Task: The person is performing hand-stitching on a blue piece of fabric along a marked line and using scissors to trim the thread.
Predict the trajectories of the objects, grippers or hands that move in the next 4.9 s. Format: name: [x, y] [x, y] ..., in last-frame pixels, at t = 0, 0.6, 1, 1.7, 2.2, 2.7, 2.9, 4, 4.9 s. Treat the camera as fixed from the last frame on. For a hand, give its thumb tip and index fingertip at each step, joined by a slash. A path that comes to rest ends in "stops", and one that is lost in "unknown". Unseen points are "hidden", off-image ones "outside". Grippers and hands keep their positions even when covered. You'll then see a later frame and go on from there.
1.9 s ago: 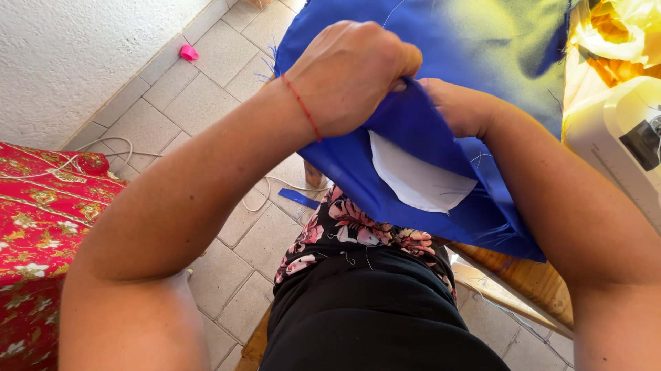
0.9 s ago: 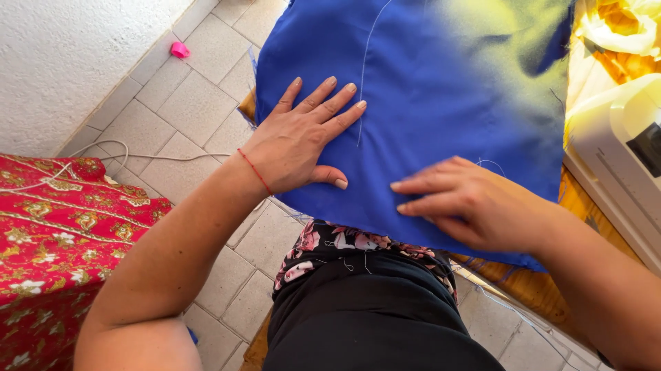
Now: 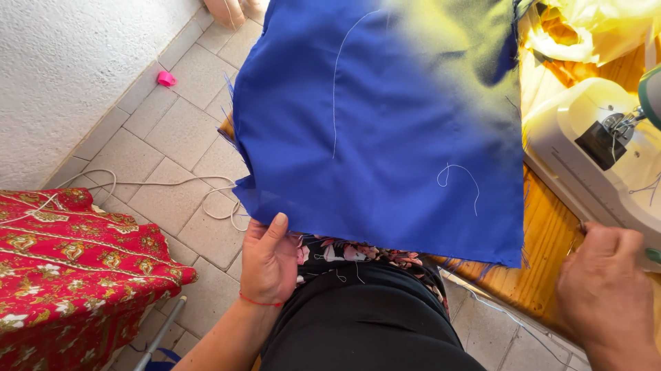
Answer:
blue fabric piece: [382, 124] [381, 104] [375, 118] [375, 118] [375, 118] [375, 118] [375, 118] [375, 118] [376, 125]
black and red scissors: hidden [456, 224] [518, 166] [432, 75] [428, 68] [425, 59] [423, 55] [420, 50] [437, 199]
left hand: [286, 216]/[281, 205] [309, 192]/[298, 165] [292, 202]/[251, 222] [344, 148]/[336, 76] [344, 149]/[334, 74] [344, 149]/[334, 75] [345, 148]/[332, 74] [345, 148]/[332, 72] [332, 249]/[346, 250]
right hand: [580, 255]/[591, 228] [377, 222]/[376, 223] [433, 164]/[387, 118] [349, 106]/[355, 108] [348, 107]/[356, 105] [349, 107]/[353, 103] [349, 106]/[355, 105] [348, 90]/[349, 87] [375, 226]/[371, 231]

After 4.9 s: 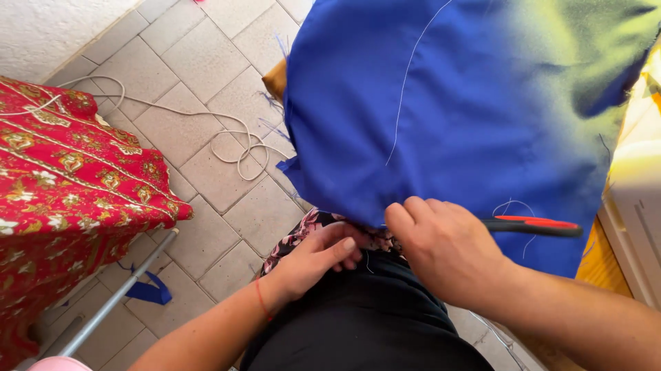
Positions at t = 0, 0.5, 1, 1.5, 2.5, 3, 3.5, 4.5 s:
blue fabric piece: [444, 118] [450, 137] [456, 141] [442, 160] [452, 163] stops
black and red scissors: [494, 225] [547, 266] [536, 250] [530, 152] stops
left hand: [354, 241]/[366, 243] [307, 225]/[387, 173] [394, 161]/[387, 132] [384, 158]/[372, 121] [401, 164]/[387, 130] [400, 165]/[391, 134] [402, 164]/[396, 138] [401, 165]/[396, 141]
right hand: [411, 232]/[407, 237] [415, 273]/[401, 249] [394, 282]/[385, 201] [423, 153]/[393, 125] [413, 163]/[426, 163] stops

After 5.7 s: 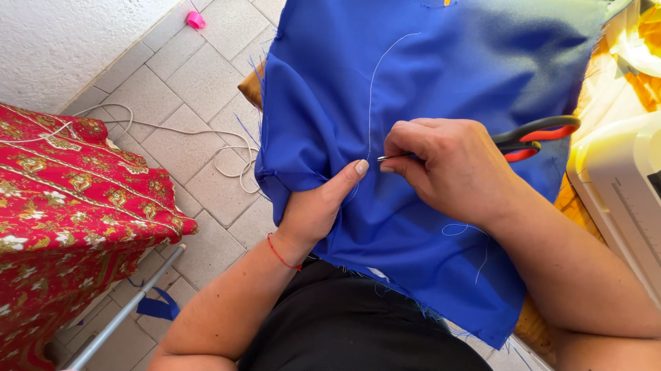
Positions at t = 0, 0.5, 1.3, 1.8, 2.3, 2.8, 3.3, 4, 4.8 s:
black and red scissors: [498, 143] [502, 152] [466, 189] [468, 188] stops
left hand: [362, 159]/[352, 124] [355, 207]/[344, 156] [338, 218]/[316, 179] [342, 218]/[322, 178] [343, 217]/[323, 180] [342, 215]/[322, 181] [343, 218]/[326, 182] stops
right hand: [385, 160]/[400, 159] [387, 152]/[399, 151] [359, 217]/[374, 214] [360, 216]/[373, 213] stops

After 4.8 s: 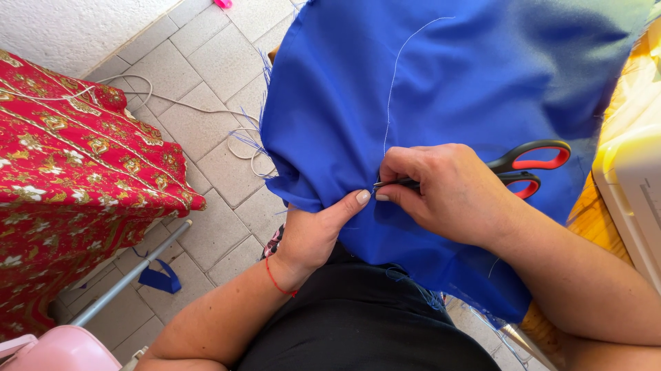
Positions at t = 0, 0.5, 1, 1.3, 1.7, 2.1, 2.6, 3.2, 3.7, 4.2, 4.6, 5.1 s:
blue fabric piece: [434, 134] [434, 135] [433, 135] [437, 129] [443, 129] [443, 126] [443, 122] [445, 117] [445, 120] [445, 123] [446, 123] [461, 132]
black and red scissors: [498, 171] [493, 170] [497, 180] [503, 179] [522, 171] [517, 172] [525, 169] [525, 150] [521, 147] [521, 159] [524, 175] [530, 185]
left hand: [364, 191]/[351, 158] [368, 193]/[357, 158] [369, 190]/[361, 159] [375, 187]/[370, 162] [396, 174]/[396, 154] [403, 164]/[400, 155] [419, 164]/[421, 171] [417, 160]/[421, 163] [422, 157]/[421, 159] [418, 153]/[418, 163] [400, 167]/[407, 190] [441, 154]/[440, 163]
right hand: [382, 190]/[394, 188] [377, 191]/[392, 189] [376, 214]/[391, 189] [387, 182]/[404, 180] [416, 172]/[428, 185] [419, 177]/[427, 199] [440, 152]/[451, 169] [462, 177]/[433, 162] [460, 182]/[438, 169] [451, 182]/[434, 173] [461, 198]/[439, 182] [449, 197]/[452, 199]

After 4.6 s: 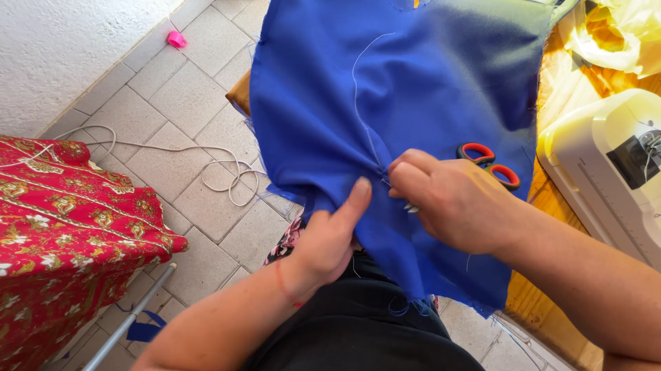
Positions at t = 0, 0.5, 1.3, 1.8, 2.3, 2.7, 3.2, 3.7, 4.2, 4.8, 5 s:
blue fabric piece: [401, 136] [413, 145] [431, 137] [438, 137] [438, 136] [433, 136] [431, 138] [425, 137] [439, 133] [433, 136] [428, 137]
black and red scissors: [477, 173] [482, 183] [494, 171] [500, 164] [496, 173] [501, 173] [498, 186] [504, 189] [503, 185] [497, 181] [507, 188]
left hand: [367, 182]/[378, 202] [397, 169]/[399, 176] [418, 153]/[411, 161] [426, 174]/[428, 173] [421, 189]/[426, 182] [422, 170]/[413, 169] [406, 188]/[400, 191] [394, 152]/[406, 153] [431, 169]/[404, 178] [406, 183]/[395, 180] [417, 146]/[394, 158]
right hand: [427, 202]/[404, 191] [415, 204]/[418, 206] [438, 186]/[443, 192] [445, 190]/[446, 194] [444, 202]/[436, 206] [434, 192]/[440, 197] [422, 220]/[420, 215] [428, 203]/[435, 205] [435, 202]/[429, 214] [424, 212]/[425, 223] [427, 209]/[428, 220]

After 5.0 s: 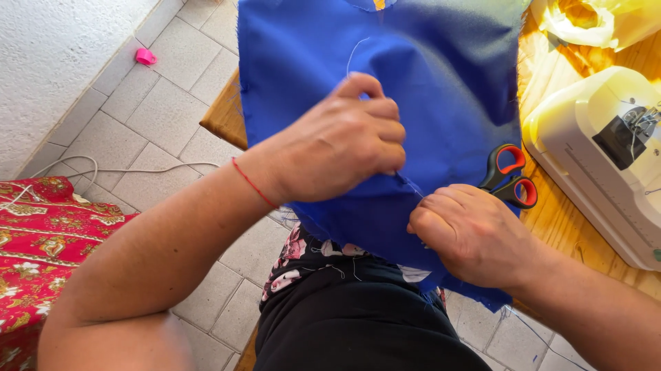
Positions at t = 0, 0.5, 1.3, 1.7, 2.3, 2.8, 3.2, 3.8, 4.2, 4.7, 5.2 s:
blue fabric piece: [411, 144] [411, 139] [416, 141] [407, 144] [398, 147] [414, 144] [407, 145] [411, 143] [408, 141] [419, 141] [408, 144]
black and red scissors: [496, 188] [490, 187] [528, 188] [484, 183] [474, 183] [490, 182] [495, 181] [492, 180] [493, 181] [501, 180] [542, 209]
left hand: [400, 156]/[379, 170] [412, 210]/[390, 211] [406, 185]/[385, 186] [375, 215]/[403, 170] [372, 164]/[360, 170] [397, 207]/[398, 208] [393, 175]/[382, 174] [393, 165]/[378, 177] [379, 173]/[392, 156] [411, 180]/[388, 186] [389, 164]/[377, 172]
right hand: [419, 216]/[421, 228] [414, 222]/[421, 233] [432, 188]/[434, 204] [415, 219]/[412, 230] [450, 238]/[414, 232] [426, 212]/[425, 218] [410, 195]/[421, 204] [409, 207]/[421, 209] [409, 208]/[420, 221] [408, 211]/[420, 224] [430, 189]/[446, 206]

